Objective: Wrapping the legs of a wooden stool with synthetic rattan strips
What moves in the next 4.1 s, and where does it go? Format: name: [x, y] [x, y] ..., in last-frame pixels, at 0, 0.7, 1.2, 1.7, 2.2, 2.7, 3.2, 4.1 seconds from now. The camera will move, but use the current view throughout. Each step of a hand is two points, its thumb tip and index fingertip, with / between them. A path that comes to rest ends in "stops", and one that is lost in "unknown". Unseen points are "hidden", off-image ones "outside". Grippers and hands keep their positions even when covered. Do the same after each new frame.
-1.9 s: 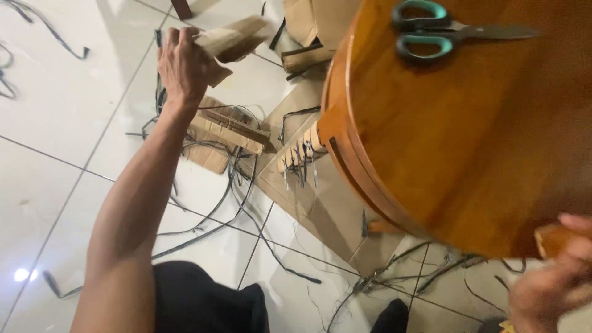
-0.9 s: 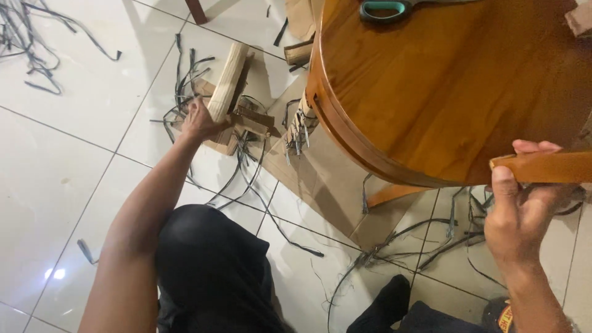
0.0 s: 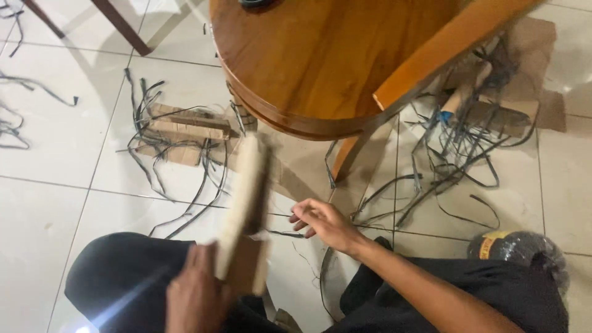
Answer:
folded cardboard piece: [246, 215] [328, 258] [317, 233] [356, 168] [352, 154] [348, 152] [350, 154] [353, 159]
left hand: [221, 281]/[215, 249] [325, 318]/[328, 303] [310, 227]/[290, 201] [338, 169]/[334, 159] [340, 150]/[324, 134] [332, 172]/[332, 182] [328, 169]/[324, 169] [338, 169]/[341, 163]
right hand: [298, 211]/[291, 215] [322, 242]/[336, 221] [331, 222]/[318, 204] [379, 161]/[383, 159] [363, 151]/[372, 138] [346, 146]/[368, 138] [345, 152]/[369, 134] [342, 155]/[348, 137]

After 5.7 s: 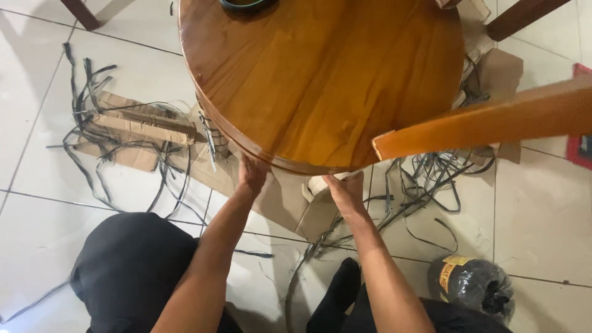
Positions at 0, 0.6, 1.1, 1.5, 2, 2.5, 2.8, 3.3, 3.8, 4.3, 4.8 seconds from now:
folded cardboard piece: [328, 182] [351, 175] [351, 168] [343, 164] [360, 171] [354, 174] [346, 173] [346, 174] [330, 167] [322, 165] [323, 167]
left hand: [262, 170]/[262, 161] [357, 188]/[339, 162] [378, 168]/[350, 152] [378, 170]/[348, 152] [368, 176]/[344, 153] [377, 171]/[350, 151] [374, 170]/[350, 151] [350, 195]/[336, 169] [201, 167]/[185, 159] [199, 154]/[174, 148] [203, 180]/[202, 179]
right hand: [318, 175]/[327, 158] [344, 171]/[337, 162] [341, 172]/[341, 170] [352, 161]/[339, 155] [369, 167]/[369, 152] [349, 160]/[357, 141] [350, 153]/[355, 147] [338, 160]/[364, 150] [331, 152]/[345, 136] stops

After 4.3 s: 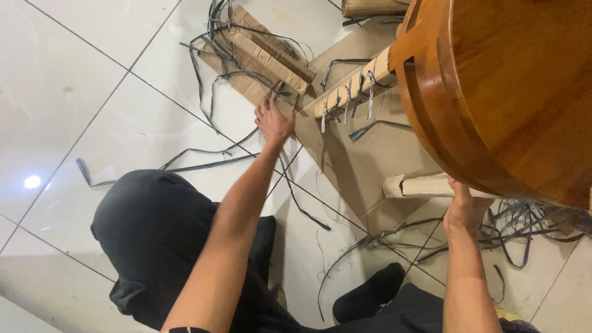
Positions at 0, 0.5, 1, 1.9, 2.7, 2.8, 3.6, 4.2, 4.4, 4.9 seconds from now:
folded cardboard piece: [433, 186] [430, 188] [434, 192] [442, 195] [443, 202] [443, 206] [463, 225] [457, 229] stops
dark rattan strip: hidden hidden hidden hidden [239, 112] [266, 135] [477, 217] [482, 224] [488, 228] [492, 239]
thin dark rattan strip: hidden [287, 126] [299, 144] [319, 150] [326, 166] stops
left hand: [293, 113]/[273, 97] [286, 139]/[285, 138] [307, 163]/[303, 158] [319, 153]/[316, 138] [233, 116]/[227, 113] [269, 137]/[268, 136] [499, 237]/[489, 208] [480, 227]/[452, 216] [484, 231]/[465, 217] [465, 224]/[454, 203]
right hand: [455, 178]/[481, 162] [450, 178]/[474, 162] [445, 180]/[471, 165] [451, 181]/[469, 171] [454, 183]/[481, 172] [457, 186]/[479, 181] [459, 199]/[465, 193] [505, 223]/[507, 210] [516, 234]/[511, 216] [512, 262]/[515, 262]

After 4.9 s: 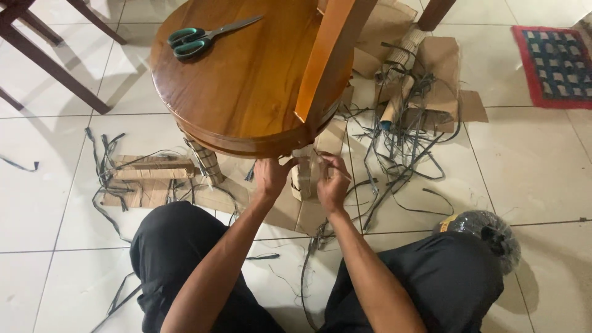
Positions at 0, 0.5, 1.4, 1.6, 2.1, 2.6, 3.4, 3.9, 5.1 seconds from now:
dark rattan strip: [310, 157] [304, 164] [302, 164] [302, 163] [303, 163] [302, 156] [308, 153] [303, 153] [300, 163]
left hand: [298, 162]/[286, 157] [300, 175]/[303, 177] [294, 168]/[302, 164] [297, 167]/[297, 165] [301, 164]/[299, 176] [278, 158]/[281, 159] [273, 151]/[271, 141] [286, 151]/[291, 155] [301, 160]/[302, 161]
right hand: [319, 159]/[319, 158] [314, 164]/[310, 161] [307, 168]/[303, 169] [308, 170]/[303, 169] [308, 170]/[302, 169] [325, 156]/[323, 159] [332, 143]/[346, 134] [315, 150]/[310, 156] [303, 173]/[295, 169]

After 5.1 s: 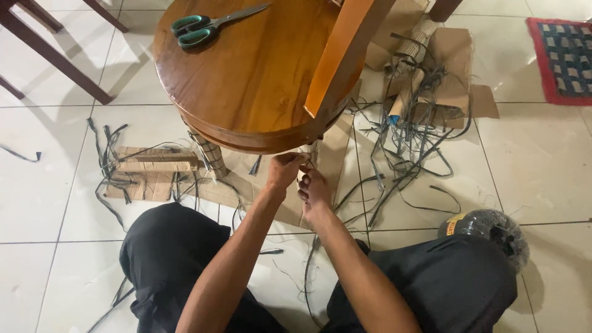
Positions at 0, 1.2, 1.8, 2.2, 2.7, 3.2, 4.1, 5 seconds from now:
dark rattan strip: [305, 162] [310, 156] [310, 155] [311, 154] [318, 157] [316, 159] [306, 157] [312, 152]
left hand: [307, 158]/[307, 159] [305, 161]/[302, 160] [284, 155]/[285, 150] [288, 154]/[283, 147] [320, 157]/[306, 158] [310, 158]/[305, 158] [289, 158]/[285, 160] [275, 171]/[275, 167]
right hand: [309, 172]/[301, 168] [314, 156]/[310, 163] [323, 154]/[318, 160] [328, 154]/[322, 160] [324, 161]/[315, 170] [326, 159]/[320, 164] [324, 160]/[320, 163] [328, 153]/[327, 155]

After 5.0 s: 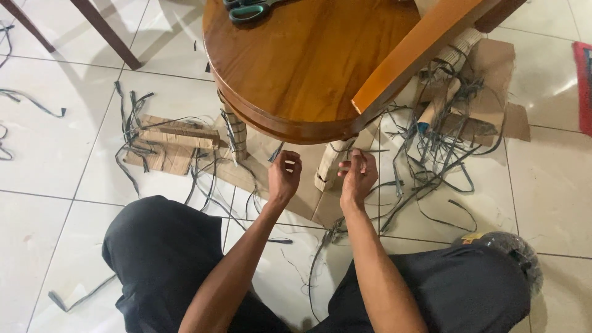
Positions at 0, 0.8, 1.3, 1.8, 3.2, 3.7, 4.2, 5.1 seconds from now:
thin dark rattan strip: [254, 188] [249, 184] [242, 184] [306, 206] [330, 162] [312, 164] [327, 189] [319, 185]
left hand: [297, 163]/[297, 158] [257, 207]/[251, 198] [261, 206]/[248, 191] [312, 232]/[313, 221] [318, 144]/[316, 141] [314, 160]/[315, 159] [315, 179]/[313, 181] [330, 194]/[329, 195]
right hand: [356, 152]/[355, 153] [309, 183]/[309, 187] [297, 215]/[297, 217] [321, 195]/[317, 201] [339, 163]/[340, 150] [346, 174]/[345, 168] [341, 183]/[337, 171] [320, 187]/[320, 173]

